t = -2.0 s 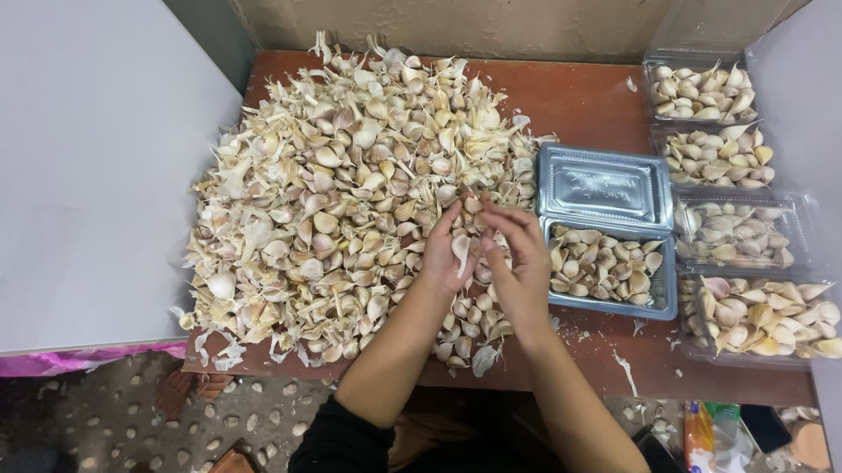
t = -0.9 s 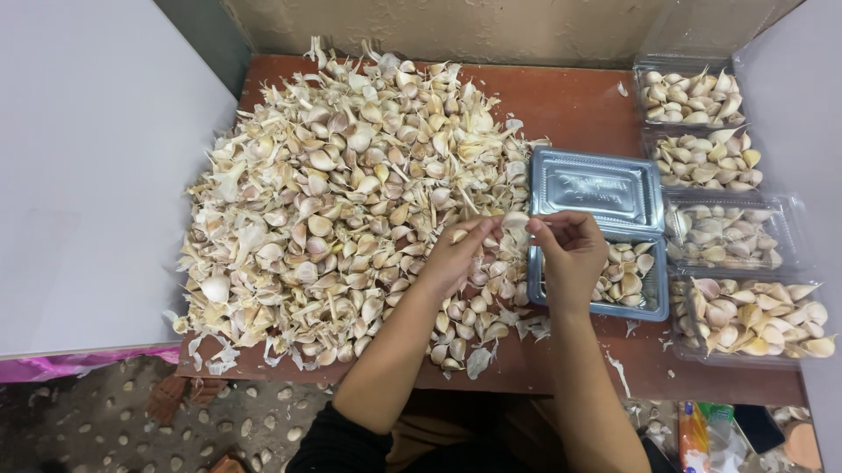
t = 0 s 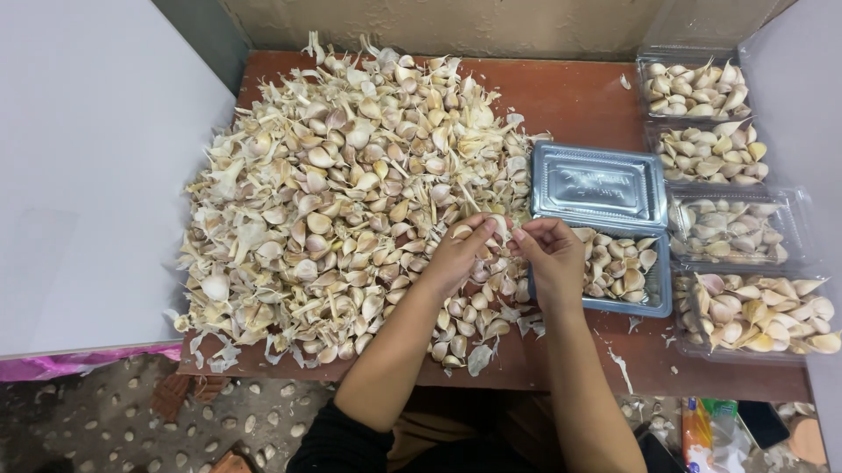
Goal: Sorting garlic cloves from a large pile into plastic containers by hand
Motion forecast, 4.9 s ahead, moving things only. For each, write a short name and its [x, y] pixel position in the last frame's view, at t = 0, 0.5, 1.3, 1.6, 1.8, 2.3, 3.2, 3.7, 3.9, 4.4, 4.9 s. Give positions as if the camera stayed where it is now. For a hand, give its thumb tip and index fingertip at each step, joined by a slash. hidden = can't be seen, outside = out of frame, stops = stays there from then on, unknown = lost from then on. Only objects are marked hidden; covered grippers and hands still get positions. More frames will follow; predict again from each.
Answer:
pale garlic clove: [500, 227] [498, 226] [507, 228] [503, 228] [497, 223] [495, 219] [493, 223] [495, 224] [505, 228] [645, 255] [618, 251]
cream garlic clove: [462, 233] [457, 232] [476, 238] [483, 240] [488, 242] [484, 239] [482, 242] [484, 243] [487, 243] [494, 244] [501, 245]
left hand: [489, 220]/[498, 218] [491, 217]/[502, 214] [504, 230]/[513, 216] [496, 222]/[515, 208] [484, 210]/[505, 198] [482, 207]/[503, 194] [482, 211]/[509, 195] [490, 212]/[509, 199] [508, 232]/[521, 209] [514, 235]/[527, 230] [503, 230]/[520, 231]
right hand: [518, 230]/[525, 226] [510, 228]/[515, 224] [516, 219]/[517, 222] [513, 222]/[519, 225] [532, 219]/[536, 223] [504, 226]/[504, 209] [503, 233]/[515, 225] [502, 237]/[506, 212] [505, 237]/[513, 223] [643, 262]/[659, 258] [618, 251]/[620, 241]

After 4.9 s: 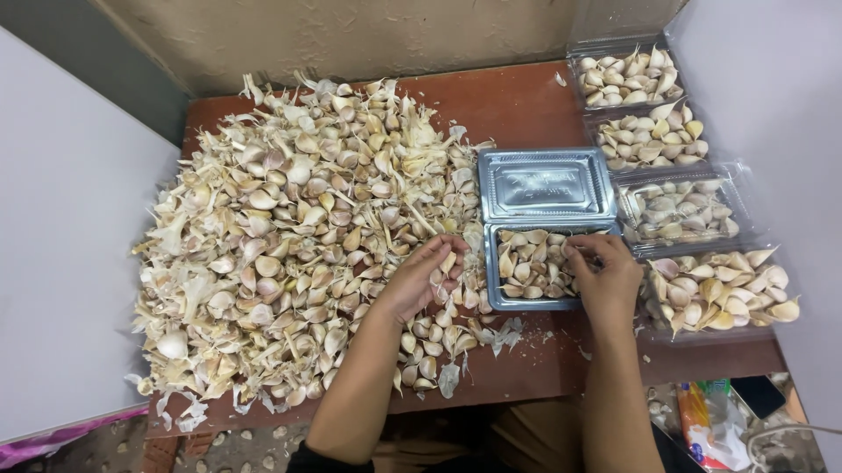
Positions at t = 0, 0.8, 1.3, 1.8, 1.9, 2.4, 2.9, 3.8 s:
cream garlic clove: [447, 261] [450, 272] [570, 235] [577, 236] [575, 236] [579, 236] hidden hidden
right hand: [569, 249]/[568, 239] [448, 270]/[447, 247] [570, 240]/[583, 235] [577, 243]/[579, 229] [575, 244]/[578, 230] [581, 235]/[582, 229] [591, 239]/[594, 234] [537, 249]/[536, 239]

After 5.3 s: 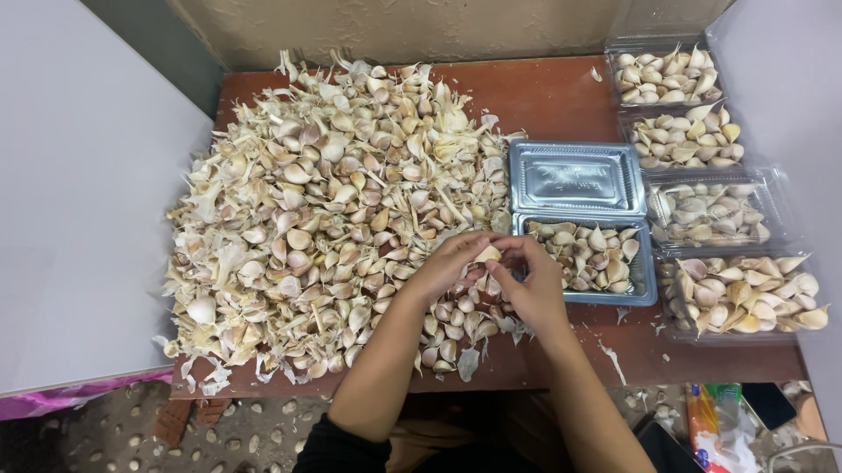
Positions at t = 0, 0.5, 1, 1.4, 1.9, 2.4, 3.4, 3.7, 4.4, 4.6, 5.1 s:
tan garlic clove: [488, 254] [502, 251] [533, 259] [632, 264] [625, 266] hidden hidden hidden hidden hidden hidden
pinkish white garlic clove: hidden hidden hidden hidden hidden hidden [504, 248] [582, 248] [545, 248] stops
left hand: [484, 237]/[501, 236] [495, 253]/[497, 241] [497, 251]/[497, 249] [488, 246]/[496, 242] [483, 237]/[496, 241] [468, 222]/[495, 230] [495, 264]/[512, 231] [477, 279]/[508, 229] [480, 273]/[506, 229] stops
right hand: [486, 263]/[495, 246] [501, 258]/[510, 250] [527, 269]/[535, 251] [634, 269]/[644, 261] [636, 274]/[628, 259] [505, 273]/[500, 257] [504, 261]/[500, 243] [573, 260]/[589, 240] [540, 258]/[551, 256] [545, 257]/[549, 250] [546, 249]/[547, 242]

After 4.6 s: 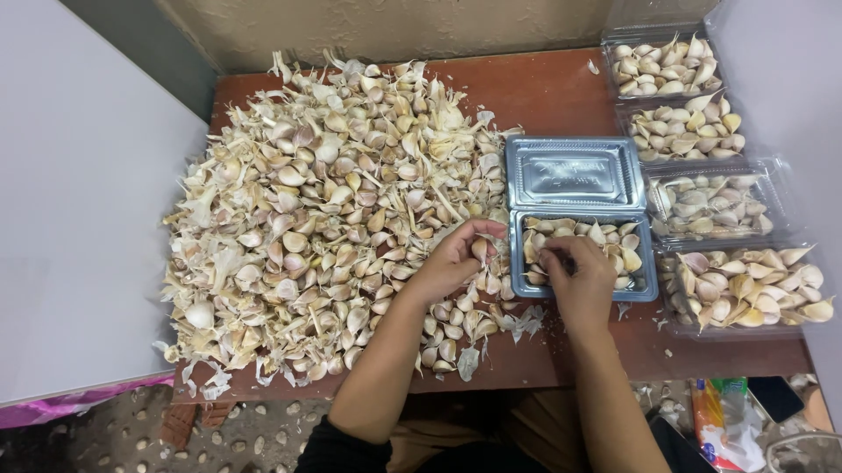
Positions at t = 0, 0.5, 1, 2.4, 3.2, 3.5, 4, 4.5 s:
pinkish brown garlic clove: [480, 248] [480, 248] [484, 246] [562, 254] [557, 257] [552, 261] hidden hidden
left hand: [477, 269]/[501, 227] [478, 269]/[501, 229] [481, 264]/[502, 226] [498, 262]/[513, 232] [496, 258]/[508, 228] [494, 257]/[507, 229] [465, 227]/[471, 210] [452, 220]/[461, 211]
right hand: [542, 253]/[547, 246] [544, 245]/[545, 237] [549, 240]/[550, 236] [564, 262]/[559, 253] [557, 262]/[559, 252] [548, 265]/[549, 258] [478, 294]/[467, 275] [497, 316]/[492, 297]

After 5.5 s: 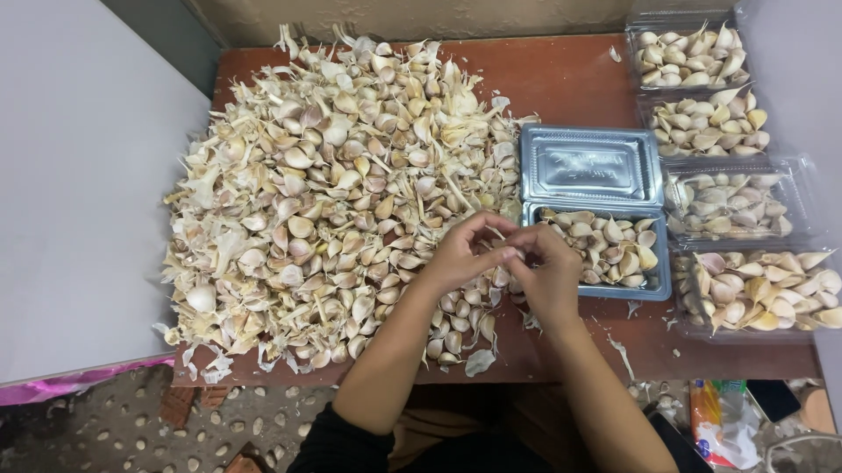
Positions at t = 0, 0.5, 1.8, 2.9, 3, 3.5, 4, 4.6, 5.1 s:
left hand: [515, 252]/[515, 226] [496, 232]/[499, 219] [505, 249]/[506, 244] [508, 253]/[508, 244] [507, 253]/[509, 246] [503, 248]/[510, 254] [500, 246]/[506, 232] [504, 247]/[505, 239] [507, 252]/[505, 236]
right hand: [496, 246]/[505, 243] [495, 255]/[506, 241] [509, 257]/[520, 249] [512, 259]/[524, 247] [511, 260]/[521, 247] [506, 261]/[529, 237] [517, 254]/[538, 237] [512, 256]/[525, 247] [515, 251]/[530, 252]

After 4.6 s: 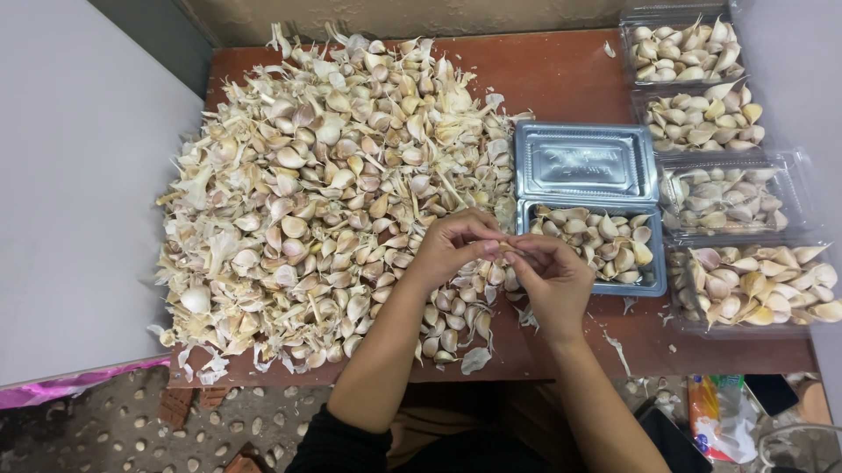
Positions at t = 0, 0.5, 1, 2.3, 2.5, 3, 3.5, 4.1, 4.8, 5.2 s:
left hand: [499, 245]/[500, 237] [502, 250]/[500, 234] [501, 245]/[497, 243] [502, 252]/[502, 234] [508, 257]/[507, 239] [492, 240]/[491, 226] [504, 252]/[502, 244] [506, 255]/[505, 236] [501, 257]/[499, 235] [508, 260]/[503, 241]
right hand: [506, 254]/[519, 245] [509, 249]/[524, 250] [507, 253]/[520, 253] [505, 257]/[508, 242] [511, 255]/[511, 246] [527, 247]/[527, 242] [526, 244]/[522, 237] [524, 244]/[517, 242] [526, 246]/[518, 245] [515, 248]/[511, 239]

